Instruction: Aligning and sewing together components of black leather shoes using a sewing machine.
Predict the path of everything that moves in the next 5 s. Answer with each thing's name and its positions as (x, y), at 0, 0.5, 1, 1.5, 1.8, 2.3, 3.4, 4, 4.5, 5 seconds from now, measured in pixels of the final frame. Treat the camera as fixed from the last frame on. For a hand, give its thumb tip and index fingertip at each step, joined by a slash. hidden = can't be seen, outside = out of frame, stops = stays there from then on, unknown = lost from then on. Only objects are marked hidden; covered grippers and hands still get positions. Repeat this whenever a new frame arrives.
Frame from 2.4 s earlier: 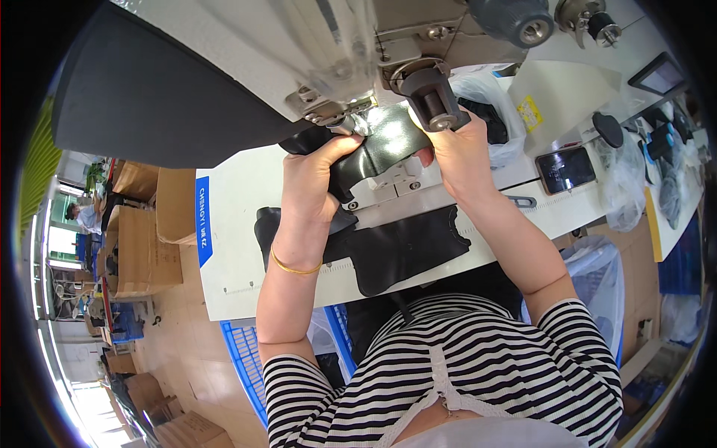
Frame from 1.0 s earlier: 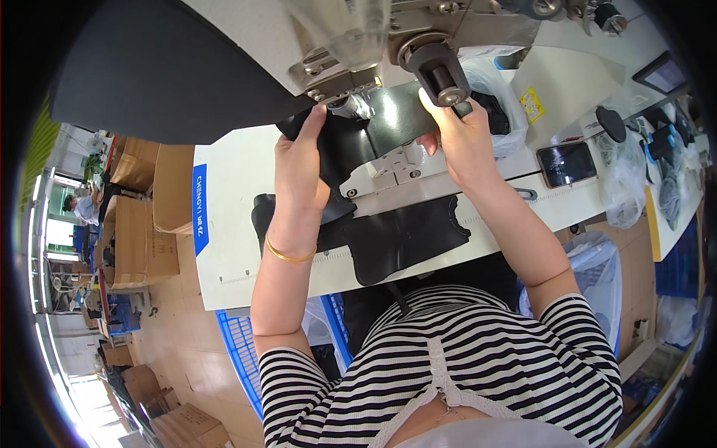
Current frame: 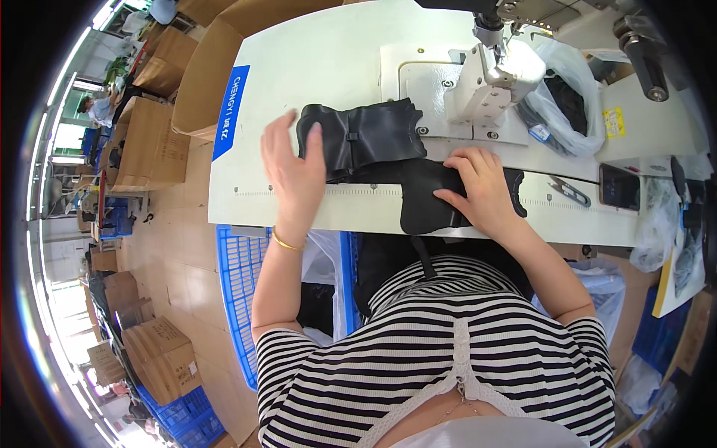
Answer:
black leather shoe piece: (454, 193) (473, 193) (471, 189) (475, 183) (471, 181) (493, 180) (503, 191) (504, 190) (520, 145) (513, 76)
small black leather strap: hidden hidden hidden (469, 184) hidden hidden hidden (502, 197) hidden hidden
left hand: (318, 128)/(300, 114) (459, 185)/(458, 174) (453, 171)/(453, 171) (466, 182)/(464, 174) (481, 185)/(482, 177) (476, 182)/(473, 165) (484, 178)/(482, 165) (497, 196)/(491, 175) (494, 148)/(488, 126) (474, 62)/(468, 57)
right hand: (446, 190)/(453, 167) (535, 128)/(539, 125) (570, 112)/(571, 109) (481, 201)/(477, 184) (484, 247)/(468, 236) (512, 195)/(511, 176) (509, 201)/(510, 182) (510, 202)/(511, 184) (554, 149)/(549, 142) (545, 73)/(541, 76)

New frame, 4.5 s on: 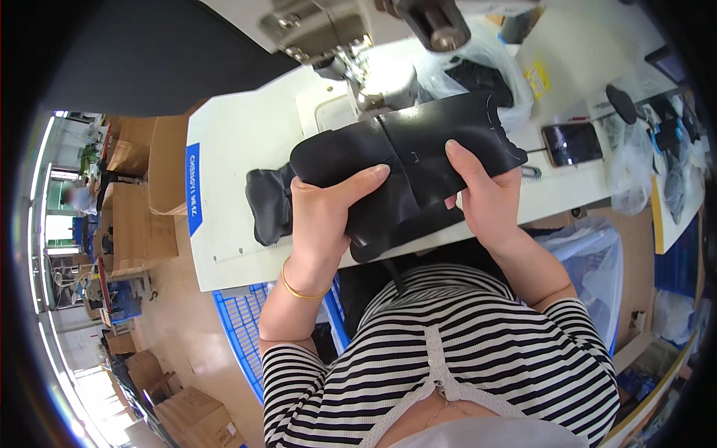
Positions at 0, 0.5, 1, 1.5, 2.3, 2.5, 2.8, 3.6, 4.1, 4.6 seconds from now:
black leather shoe piece: (403, 159) (376, 99) (374, 96) (379, 97) (372, 95) (376, 97) (395, 150) (395, 160) stops
small black leather strap: hidden hidden hidden hidden hidden hidden (383, 163) (395, 171) stops
left hand: (383, 171)/(374, 151) (349, 96)/(346, 91) (348, 90)/(346, 86) (348, 92)/(347, 86) (330, 96)/(333, 87) (347, 105)/(345, 89) (376, 172)/(370, 146) (389, 178)/(378, 151) (376, 174)/(367, 151) (384, 178)/(373, 153)
right hand: (451, 144)/(446, 139) (418, 72)/(416, 77) (419, 64)/(408, 72) (416, 66)/(412, 72) (410, 60)/(407, 65) (414, 74)/(413, 74) (411, 162)/(409, 139) (415, 174)/(413, 152) (409, 175)/(407, 152) (411, 168)/(410, 149)

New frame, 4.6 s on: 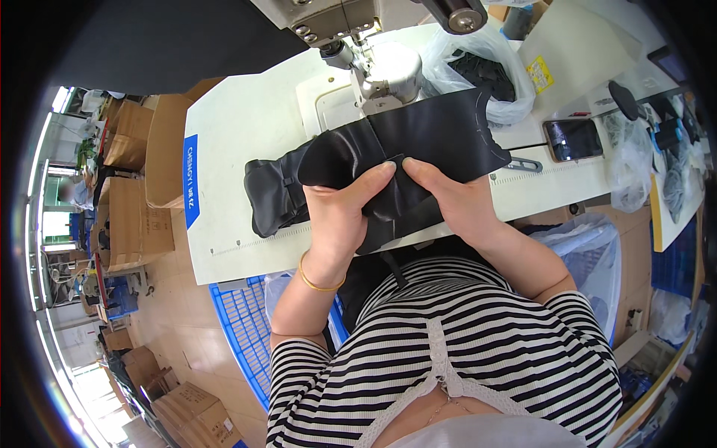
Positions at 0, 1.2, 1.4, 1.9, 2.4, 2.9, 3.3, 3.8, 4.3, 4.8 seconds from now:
black leather shoe piece: (398, 151) (375, 89) (376, 90) (375, 91) (373, 84) (371, 87) (366, 169) (342, 177) (301, 174) (301, 174)
small black leather strap: (397, 161) hidden hidden hidden hidden hidden (364, 171) (342, 178) (301, 173) (301, 173)
left hand: (387, 166)/(376, 141) (352, 79)/(348, 74) (351, 79)/(349, 74) (351, 78)/(348, 72) (345, 74)/(346, 72) (328, 70)/(331, 61) (319, 158)/(322, 151) (290, 169)/(296, 162) (242, 185)/(237, 184) (225, 223)/(227, 217)
right hand: (414, 157)/(414, 139) (424, 54)/(416, 55) (425, 54)/(417, 55) (424, 53)/(417, 55) (418, 50)/(416, 53) (432, 54)/(421, 60) (425, 152)/(414, 161) (390, 165)/(386, 175) (391, 175)/(385, 168) (347, 177)/(337, 162)

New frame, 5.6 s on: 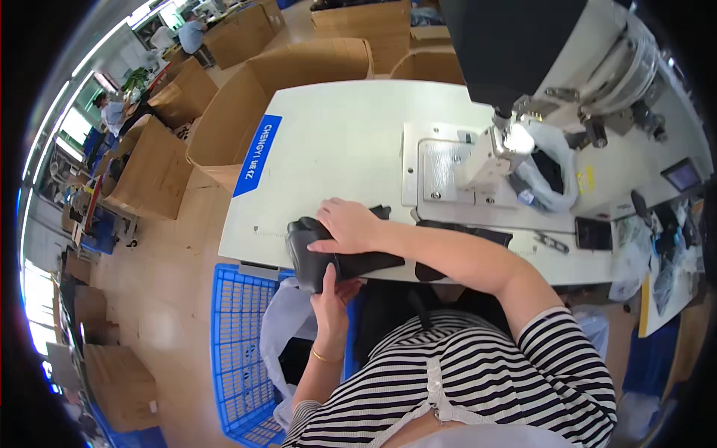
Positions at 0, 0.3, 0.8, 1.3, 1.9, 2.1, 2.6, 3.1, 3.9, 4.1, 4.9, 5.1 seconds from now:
black leather shoe piece: (334, 246) (330, 249) (332, 233) (384, 244) hidden hidden hidden hidden hidden hidden hidden hidden
stack of black leather pieces with loops: (336, 252) (329, 260) (360, 245) (495, 273) (529, 388) (506, 393) (499, 395) (521, 388) hidden hidden hidden hidden
left hand: (331, 267)/(343, 269) (318, 271)/(312, 264) (310, 263)/(315, 257) (422, 316)/(406, 282) (520, 344)/(523, 341) (519, 338)/(521, 335) unknown
right hand: (313, 246)/(323, 215) (323, 262)/(333, 239) (350, 265)/(338, 271) (457, 282)/(447, 258) (546, 377)/(543, 379) (510, 383)/(512, 386) (502, 387)/(507, 397) (498, 382)/(501, 375) (363, 355)/(354, 348) (345, 365)/(333, 358) (347, 360)/(343, 353) (345, 365)/(340, 359)

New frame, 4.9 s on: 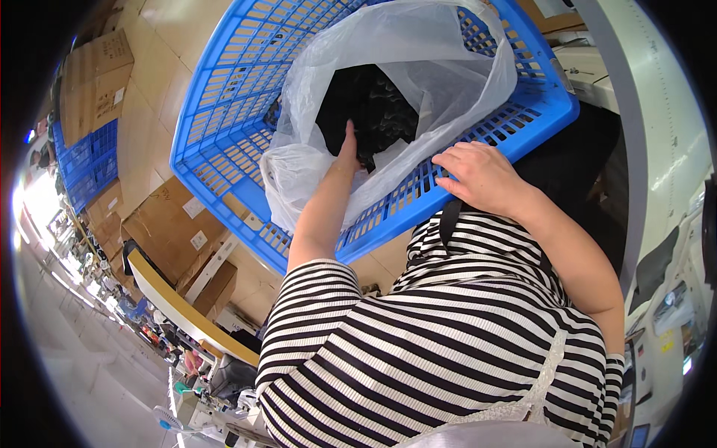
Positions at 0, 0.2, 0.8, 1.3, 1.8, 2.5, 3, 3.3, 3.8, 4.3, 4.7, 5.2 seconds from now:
bundle of black leather pieces: (361, 114) (347, 121) (349, 123) (356, 117) (353, 118) (352, 115) (324, 110) (308, 154) hidden (673, 141) (649, 112) (652, 120)
left hand: (346, 123)/(365, 133) (348, 119)/(359, 130) (371, 156)/(359, 168) (345, 130)/(356, 141) (385, 153)/(383, 143) (386, 142)/(385, 133) (343, 180)/(342, 173) (305, 176)/(299, 164) unknown

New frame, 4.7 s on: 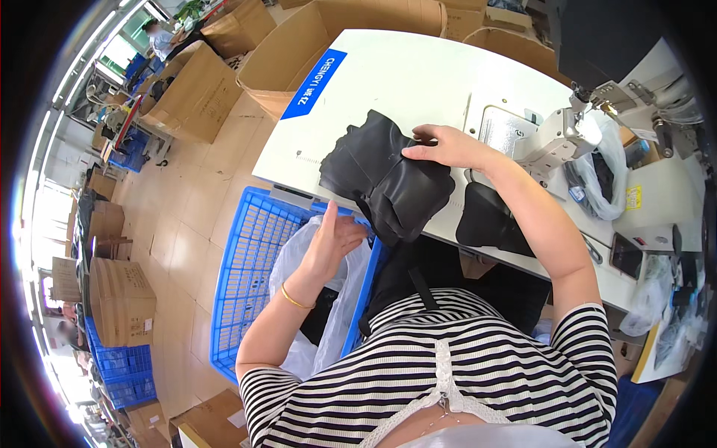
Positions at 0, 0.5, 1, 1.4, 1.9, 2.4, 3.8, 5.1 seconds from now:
bundle of black leather pieces: (387, 179) (365, 194) (378, 209) (494, 216) (510, 204) (519, 201) (520, 215) (523, 219)
left hand: (334, 201)/(356, 217) (363, 202)/(369, 199) (343, 227)/(342, 190) (457, 174)/(469, 161) (506, 155)/(490, 126) (485, 249)/(510, 210) (522, 187)/(518, 189) (519, 190)/(506, 190)
right hand: (407, 153)/(417, 131) (382, 213)/(401, 183) (422, 267)/(432, 220) (578, 280)/(557, 240) (533, 275)/(556, 246) (531, 215)/(541, 184) (600, 183)/(602, 181) (610, 184)/(607, 183)

